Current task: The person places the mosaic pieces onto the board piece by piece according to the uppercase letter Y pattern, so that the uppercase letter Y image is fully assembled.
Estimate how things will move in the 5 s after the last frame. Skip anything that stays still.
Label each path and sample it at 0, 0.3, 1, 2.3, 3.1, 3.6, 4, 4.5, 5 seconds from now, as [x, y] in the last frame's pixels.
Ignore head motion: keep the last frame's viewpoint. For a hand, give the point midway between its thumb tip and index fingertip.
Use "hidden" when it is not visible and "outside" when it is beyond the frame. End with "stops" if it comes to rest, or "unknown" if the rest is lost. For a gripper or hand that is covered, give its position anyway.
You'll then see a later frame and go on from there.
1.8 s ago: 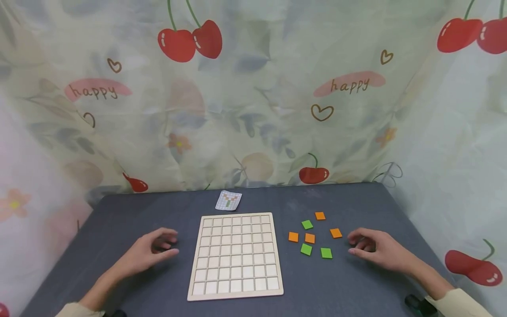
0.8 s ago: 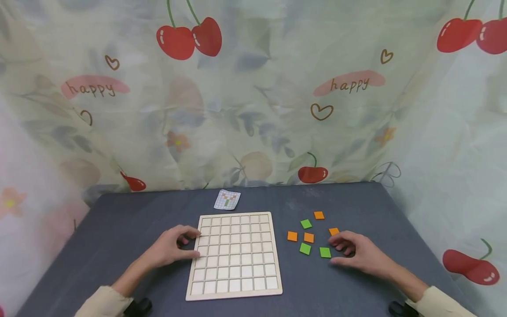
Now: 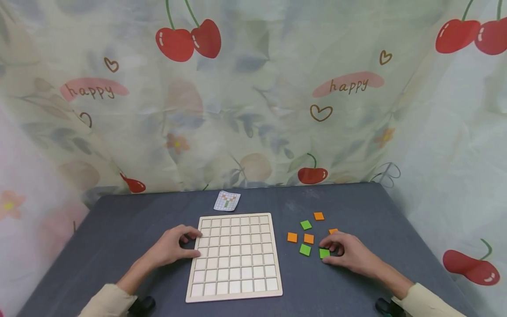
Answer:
green square mosaic tile: [324, 254] [324, 254] [320, 250] [292, 251] [272, 251] [255, 255] [245, 261] [238, 267] [236, 271]
right hand: [318, 250] [318, 251] [314, 248] [288, 249] [270, 249] [253, 253] [243, 258] [237, 264] [235, 269]

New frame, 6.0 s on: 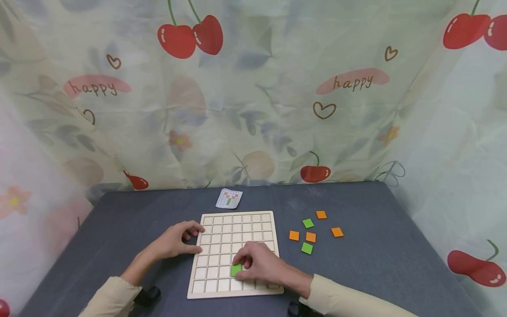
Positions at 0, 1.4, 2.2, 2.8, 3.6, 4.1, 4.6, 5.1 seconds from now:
right hand: [235, 268] [278, 254] [305, 245] [302, 245] [302, 246] [302, 247] [304, 247] [299, 246]

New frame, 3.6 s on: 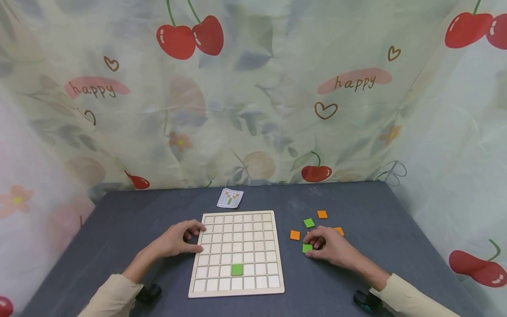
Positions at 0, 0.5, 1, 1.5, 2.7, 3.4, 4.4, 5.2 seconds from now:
green square mosaic tile: [307, 248] [308, 250] [309, 249] [305, 249] [273, 254] [251, 258] [239, 258] [237, 258]
right hand: [303, 246] [303, 248] [305, 247] [300, 247] [270, 252] [251, 256] [239, 255] [236, 255]

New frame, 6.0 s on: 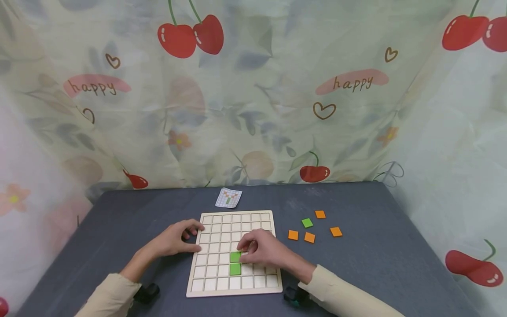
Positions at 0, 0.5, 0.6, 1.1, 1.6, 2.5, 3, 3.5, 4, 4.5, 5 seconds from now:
right hand: [239, 252] [253, 249] [258, 249] [282, 242] [304, 230] [306, 220] stops

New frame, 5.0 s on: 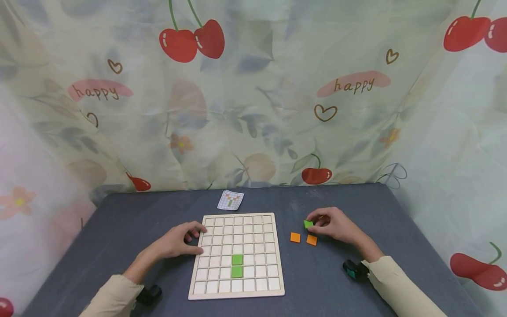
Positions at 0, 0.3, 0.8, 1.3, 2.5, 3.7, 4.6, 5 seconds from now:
green square mosaic tile: [308, 225] [305, 225] [297, 234] [289, 242] [254, 249] [239, 248] stops
right hand: [305, 224] [303, 224] [294, 232] [286, 240] [253, 246] [239, 246] stops

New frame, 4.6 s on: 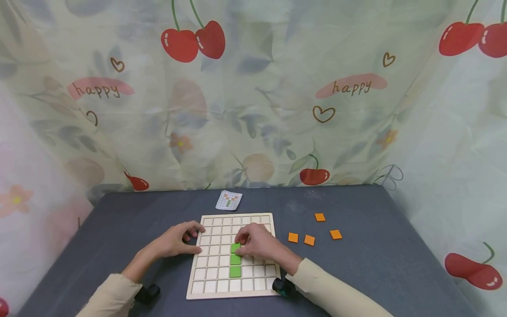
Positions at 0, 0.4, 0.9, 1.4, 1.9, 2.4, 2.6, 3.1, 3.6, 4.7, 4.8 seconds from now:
orange square mosaic tile: [293, 237] [293, 237] [293, 237] [293, 237] [293, 237] [293, 237] [293, 237] [293, 237] [292, 233] [265, 230] [262, 231]
right hand: [236, 245] [239, 243] [258, 240] [281, 234] [291, 232] [290, 234] [290, 235] [289, 235] [289, 232] [263, 229] [261, 230]

